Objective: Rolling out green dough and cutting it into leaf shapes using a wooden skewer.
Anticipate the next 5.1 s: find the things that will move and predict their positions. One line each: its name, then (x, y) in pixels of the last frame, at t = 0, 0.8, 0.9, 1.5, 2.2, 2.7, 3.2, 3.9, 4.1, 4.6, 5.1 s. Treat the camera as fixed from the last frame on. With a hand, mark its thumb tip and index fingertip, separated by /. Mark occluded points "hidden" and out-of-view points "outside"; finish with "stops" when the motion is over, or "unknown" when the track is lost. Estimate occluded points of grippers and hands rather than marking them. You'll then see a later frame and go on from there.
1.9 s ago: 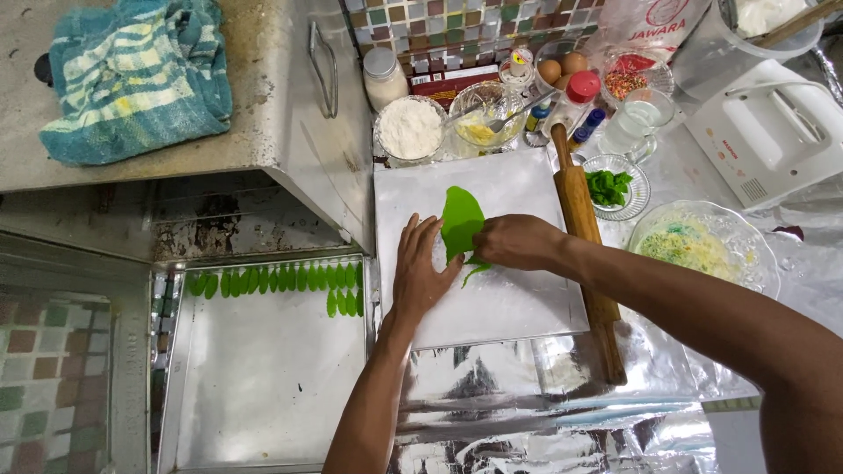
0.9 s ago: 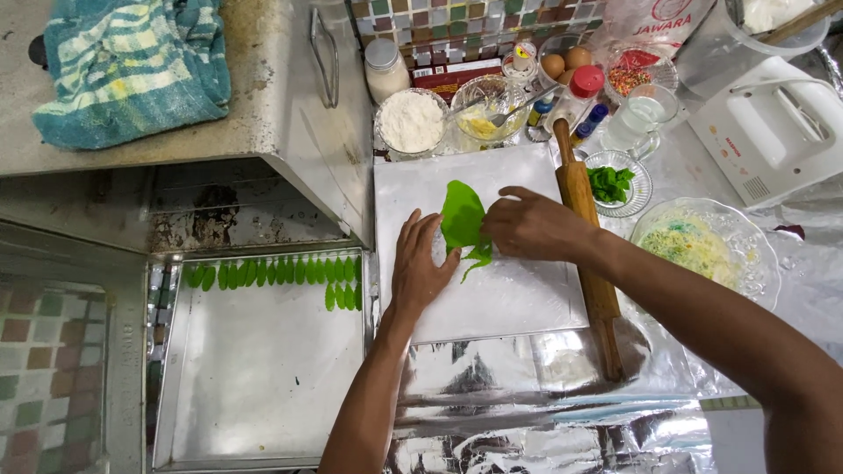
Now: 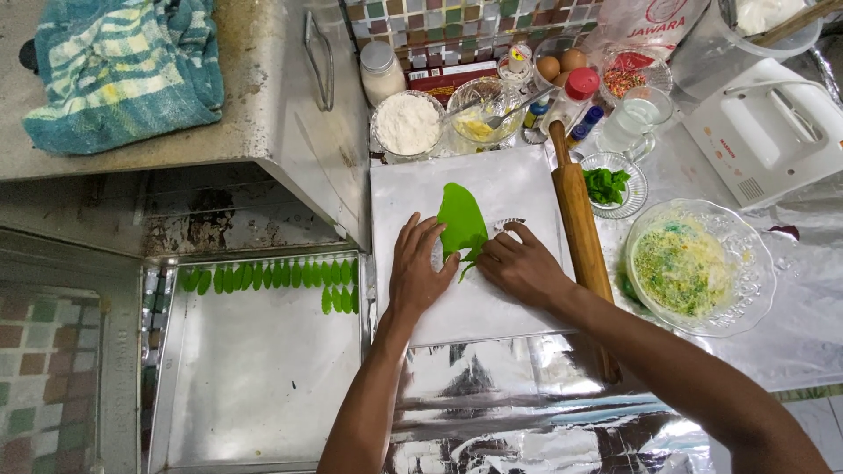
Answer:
left hand: (456, 254)/(444, 225) (472, 257)/(473, 254) (465, 255)/(467, 252) (488, 253)/(489, 242) (480, 248)/(484, 244) (476, 238)/(469, 217) (486, 248)/(479, 232) (474, 245)/(476, 240) (473, 244)/(472, 237) (475, 236)/(477, 238) (479, 244)/(479, 241)
right hand: (482, 263)/(488, 261) (486, 266)/(485, 261) (486, 265)/(488, 263) (504, 262)/(506, 261) (506, 251)/(498, 241) (493, 244)/(492, 246) (506, 246)/(493, 237) stops

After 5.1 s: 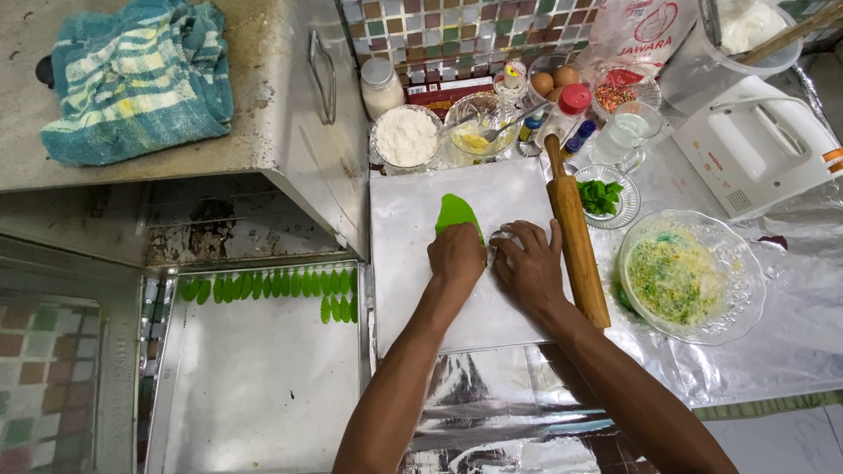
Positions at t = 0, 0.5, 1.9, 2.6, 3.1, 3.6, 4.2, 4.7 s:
left hand: (476, 252)/(476, 250) (462, 239)/(460, 226) (479, 244)/(480, 236) (481, 252)/(478, 244) (475, 250)/(474, 243) (475, 245)/(469, 232) (483, 247)/(473, 231) (475, 251)/(471, 235)
right hand: (503, 252)/(493, 245) (477, 266)/(486, 252) (501, 241)/(494, 236) (485, 235)/(486, 243) (486, 238)/(487, 242) (494, 237)/(489, 233) (494, 252)/(486, 246) (500, 248)/(492, 246)

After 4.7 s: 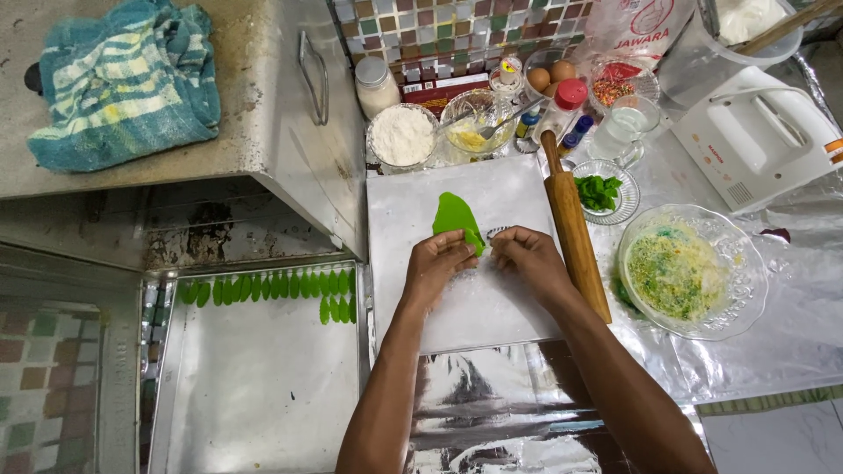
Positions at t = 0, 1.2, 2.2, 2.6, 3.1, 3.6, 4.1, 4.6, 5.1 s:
left hand: (473, 250)/(469, 233) (476, 255)/(471, 234) (468, 237)/(466, 230) (462, 234)/(462, 227) (460, 256)/(449, 239) (315, 297)/(314, 291) (304, 311)/(308, 304) stops
right hand: (498, 246)/(490, 245) (488, 243)/(482, 246) (488, 247)/(475, 229) (486, 252)/(474, 240) (503, 248)/(491, 240) stops

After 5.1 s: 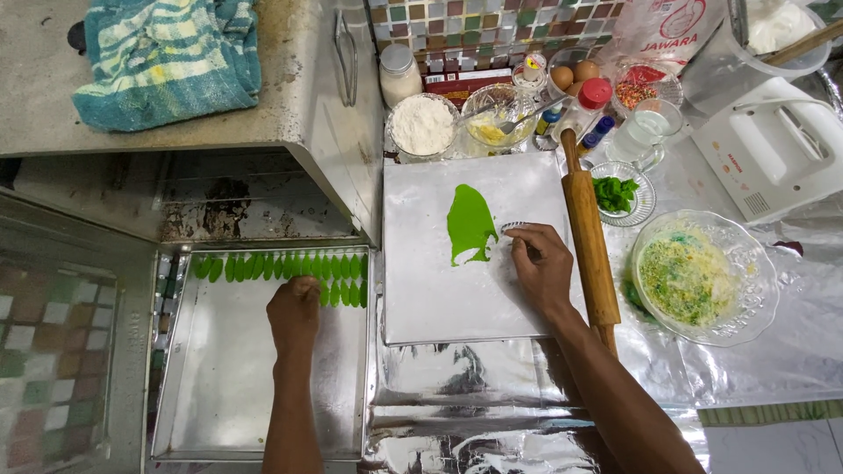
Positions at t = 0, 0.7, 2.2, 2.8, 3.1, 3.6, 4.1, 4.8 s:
left hand: (311, 288)/(314, 282) (354, 274)/(347, 262) (453, 247)/(453, 242) (454, 248)/(410, 197) (454, 247)/(410, 198) (459, 236)/(415, 187) (461, 245)/(420, 189) (453, 230)/(426, 199)
right hand: (518, 240)/(507, 232) (521, 240)/(519, 224) (480, 243)/(469, 238) (471, 249)/(466, 242) (472, 250)/(466, 246) (474, 249)/(465, 241) (474, 248)/(466, 241) (472, 247)/(472, 237)

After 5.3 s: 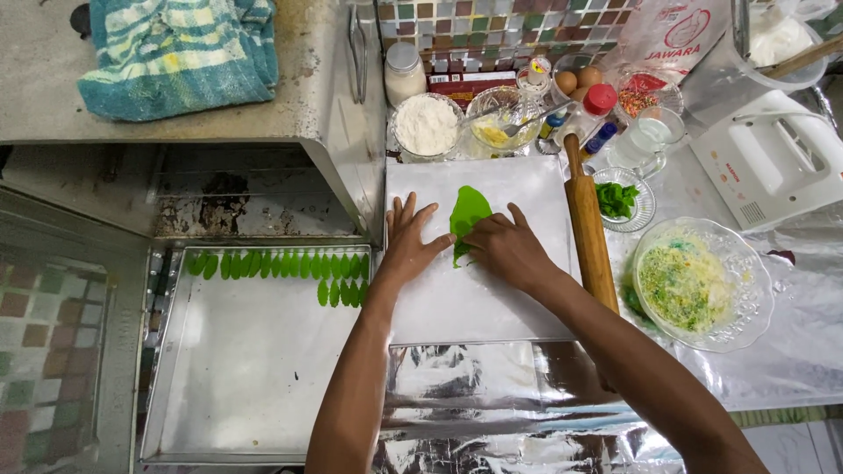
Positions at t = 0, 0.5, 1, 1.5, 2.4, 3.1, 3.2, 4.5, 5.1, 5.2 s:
small metal leaf-shaped cutter: hidden (490, 228) (502, 224) (501, 223) (499, 222) (499, 222) (499, 222) (507, 229) (512, 222) (512, 220)
green dough leaf cutout: hidden hidden hidden (480, 242) (376, 276) (310, 293) (310, 293) hidden (313, 292) (313, 292)
left hand: (459, 237)/(437, 204) (457, 239)/(449, 212) (471, 247)/(474, 237) (477, 240)/(475, 232) (379, 284)/(372, 270) (305, 291)/(305, 286) (305, 291)/(305, 286) (354, 269)/(355, 261) (494, 259)/(485, 245) (475, 251)/(470, 243)
right hand: (476, 254)/(468, 243) (492, 237)/(485, 220) (506, 235)/(501, 218) (478, 250)/(481, 238) (486, 240)/(486, 239) (485, 241)/(487, 240) (484, 240)/(487, 240) (504, 233)/(502, 216) (508, 225)/(509, 213) (509, 225)/(509, 212)

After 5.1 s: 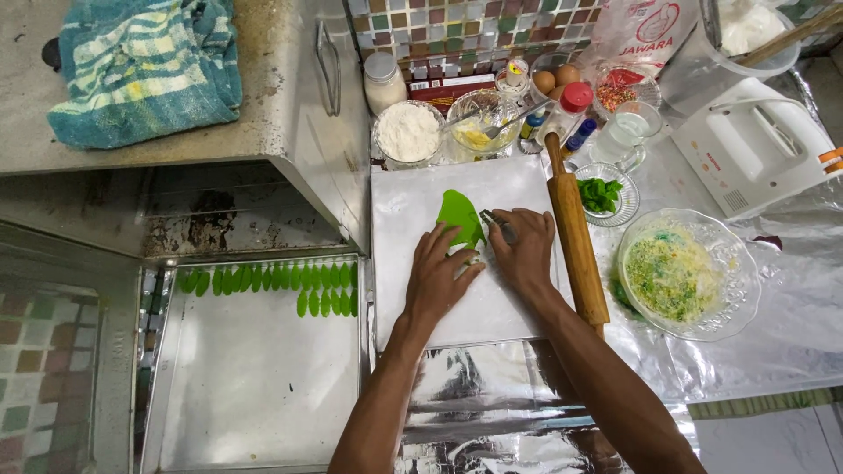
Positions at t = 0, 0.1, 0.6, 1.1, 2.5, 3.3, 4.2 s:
small metal leaf-shaped cutter: (495, 222) (495, 221) (496, 223) (494, 223) (451, 232) (452, 233) hidden
left hand: (478, 260)/(470, 247) (460, 253)/(455, 245) (484, 260)/(472, 242) (461, 252)/(458, 239) (427, 252)/(438, 235) (429, 251)/(442, 239) (435, 256)/(441, 242)
right hand: (492, 226)/(492, 214) (493, 226)/(492, 213) (492, 225)/(492, 214) (489, 227)/(489, 214) (460, 243)/(450, 233) (458, 238)/(452, 229) (459, 238)/(457, 231)

